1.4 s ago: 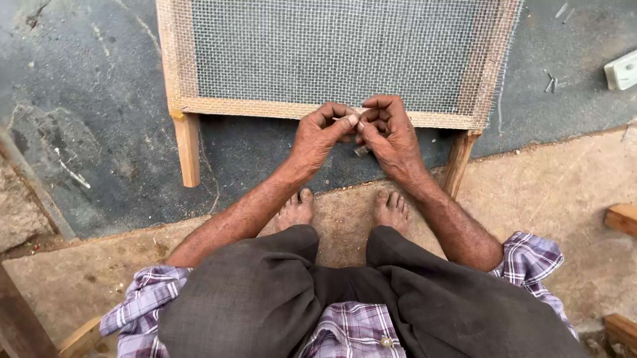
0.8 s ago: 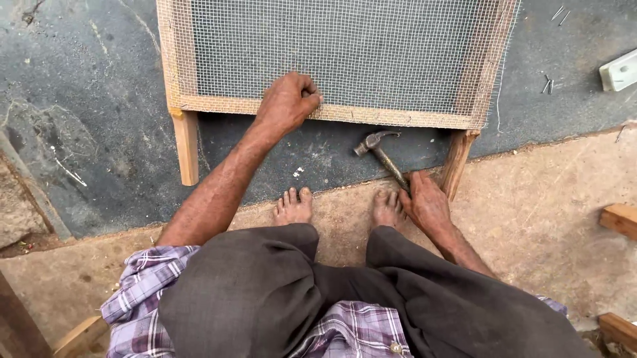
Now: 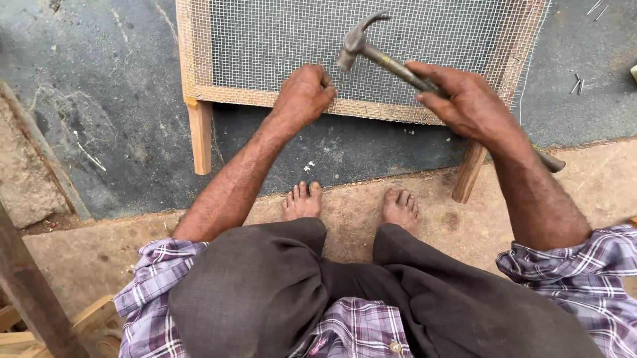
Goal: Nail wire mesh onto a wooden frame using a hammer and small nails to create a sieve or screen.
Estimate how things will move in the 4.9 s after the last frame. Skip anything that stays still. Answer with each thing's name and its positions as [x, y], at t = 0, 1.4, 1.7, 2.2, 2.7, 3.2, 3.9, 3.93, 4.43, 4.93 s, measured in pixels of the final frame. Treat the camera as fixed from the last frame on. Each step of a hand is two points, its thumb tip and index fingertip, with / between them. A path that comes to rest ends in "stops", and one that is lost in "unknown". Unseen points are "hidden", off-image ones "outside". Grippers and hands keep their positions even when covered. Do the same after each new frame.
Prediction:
claw hammer: [423, 86] [390, 121] [385, 122] [378, 136] [417, 112] [395, 118] [370, 131] [375, 142] [392, 169] [424, 172]
small nail: [335, 92] [329, 108] [327, 110] hidden hidden hidden hidden hidden hidden hidden
left hand: [334, 92]/[328, 93] [326, 112]/[324, 109] [323, 114]/[320, 113] [331, 133]/[308, 78] [324, 129]/[310, 81] [325, 127]/[313, 78] [325, 117]/[305, 67] [325, 117]/[307, 68] [326, 112]/[309, 58] [325, 107]/[301, 62]
right hand: [419, 100]/[410, 70] [406, 156]/[403, 126] [399, 157]/[395, 123] [392, 166]/[386, 132] [421, 150]/[427, 108] [408, 156]/[403, 121] [395, 164]/[382, 138] [395, 165]/[381, 141] [398, 184]/[398, 166] [617, 152]/[614, 147]

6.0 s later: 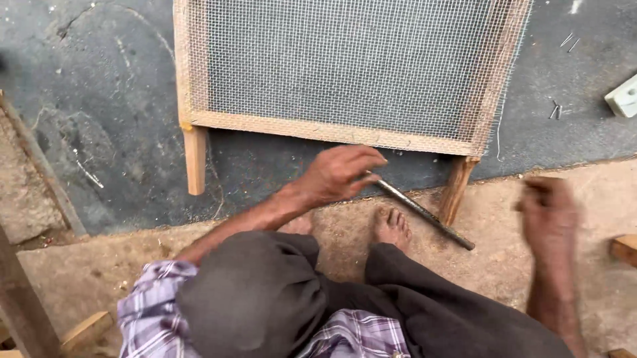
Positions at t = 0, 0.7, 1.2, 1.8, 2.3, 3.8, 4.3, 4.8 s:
claw hammer: [410, 204] [385, 176] [394, 182] [361, 95] [358, 103] [328, 141] [336, 124] [331, 132]
left hand: [376, 181]/[380, 161] [296, 120]/[297, 114] [284, 108]/[282, 109] [289, 111]/[285, 114] [287, 119]/[283, 120] [286, 125]/[283, 123] [272, 146]/[267, 118] [275, 149]/[271, 114]
right hand: [530, 196]/[531, 183] [384, 176]/[388, 165] [399, 194]/[404, 181] [357, 110]/[349, 88] [345, 111]/[334, 91] [345, 160]/[334, 136] [348, 152]/[342, 124] [342, 157]/[333, 130]

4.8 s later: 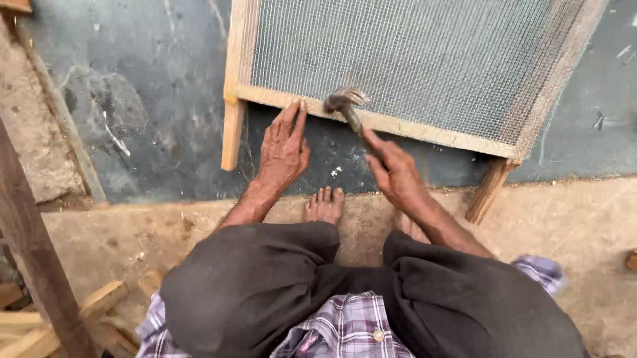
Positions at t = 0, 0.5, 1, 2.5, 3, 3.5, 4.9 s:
claw hammer: [361, 132] [395, 123] [355, 144] [389, 192] [389, 192] [389, 192] [411, 174]
wooden frame with wire mesh: [403, 65] [403, 65] [403, 65] [403, 65] [403, 65] [403, 65] [341, 29]
left hand: [295, 143]/[297, 107] [292, 147]/[294, 108] [296, 146]/[297, 110] [306, 128]/[301, 90] [290, 131]/[284, 95] [336, 138]/[337, 119] [223, 169]/[228, 165]
right hand: [370, 160]/[365, 131] [388, 146]/[390, 110] [374, 164]/[361, 143] [621, 147]/[620, 143] [621, 178]/[632, 180] unknown

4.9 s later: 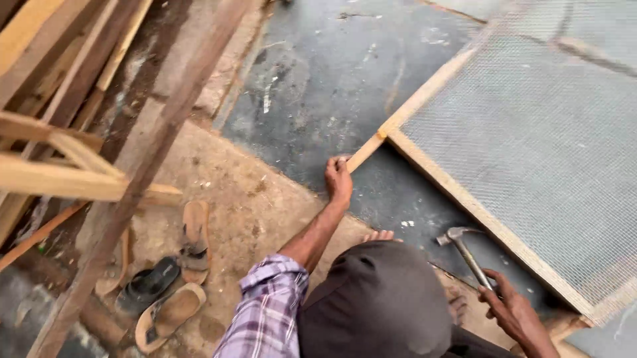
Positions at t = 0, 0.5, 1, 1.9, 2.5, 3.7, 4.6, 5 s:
claw hammer: [479, 274] [500, 273] [502, 215] [504, 320] [569, 250] [585, 198] [560, 192] [546, 210]
wooden frame with wire mesh: [547, 134] outside stops
small nail: hidden [350, 162] [374, 248] [450, 193] [499, 158] [483, 152] [496, 153] [496, 156]
left hand: [340, 157]/[345, 158] [351, 160]/[352, 161] [371, 244]/[377, 247] [534, 153]/[532, 153] [503, 154]/[495, 154] [484, 150]/[476, 151] [492, 154]/[488, 152] [494, 154]/[490, 152]
right hand: [479, 286]/[484, 272] [504, 293]/[502, 269] [508, 239]/[507, 209] [503, 343]/[501, 326] [563, 273]/[577, 251] [563, 190]/[566, 164] [548, 211]/[560, 184] [538, 216]/[547, 188]

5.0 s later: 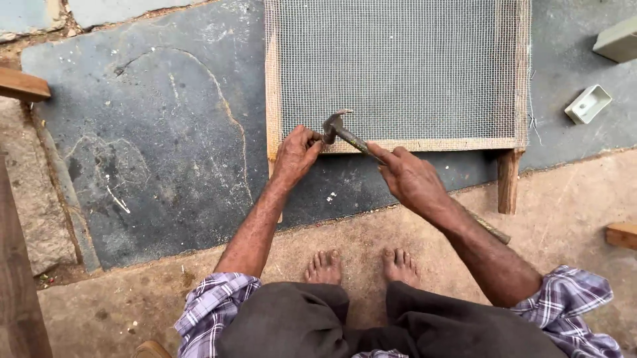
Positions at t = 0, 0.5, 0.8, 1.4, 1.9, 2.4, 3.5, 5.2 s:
claw hammer: [383, 161] [389, 132] [367, 147] [375, 161] [391, 135] [418, 123] [358, 164] hidden
wooden frame with wire mesh: [398, 65] [398, 65] [398, 65] [398, 65] [398, 65] [398, 65] [398, 65] [324, 67]
left hand: [320, 142]/[318, 141] [313, 180]/[308, 155] [314, 180]/[311, 158] [314, 181]/[311, 164] [315, 182]/[313, 169] [318, 182]/[314, 170] [317, 181]/[313, 172] [194, 139]/[171, 133]
right hand: [383, 170]/[369, 146] [398, 158]/[388, 132] [383, 174]/[371, 150] [384, 174]/[370, 148] [400, 167]/[386, 130] [409, 141]/[394, 95] [376, 188]/[368, 162] [391, 196]/[386, 208]

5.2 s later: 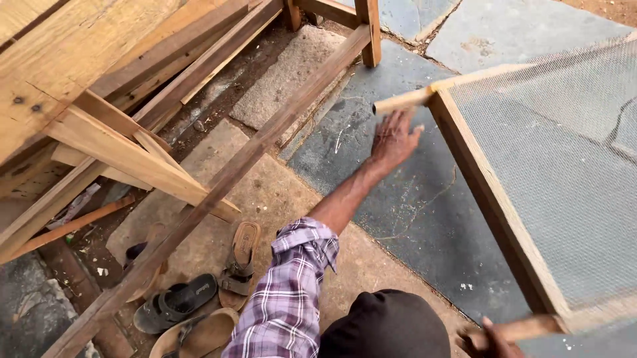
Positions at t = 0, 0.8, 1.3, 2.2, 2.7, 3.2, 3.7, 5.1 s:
wooden frame with wire mesh: [562, 184] [592, 155] [573, 170] [553, 174] [534, 173] [538, 180] [580, 198] outside
left hand: [417, 133]/[408, 117] [442, 264]/[435, 249] [389, 264]/[383, 253] [407, 299]/[415, 261] [408, 283]/[415, 263] [401, 274]/[411, 256] [407, 268]/[412, 231] [513, 312]/[538, 297]
right hand: [475, 311]/[458, 314] outside [564, 322]/[573, 312] [461, 302]/[462, 274] [448, 289]/[445, 263] [440, 276]/[435, 255] [537, 322]/[547, 308] outside

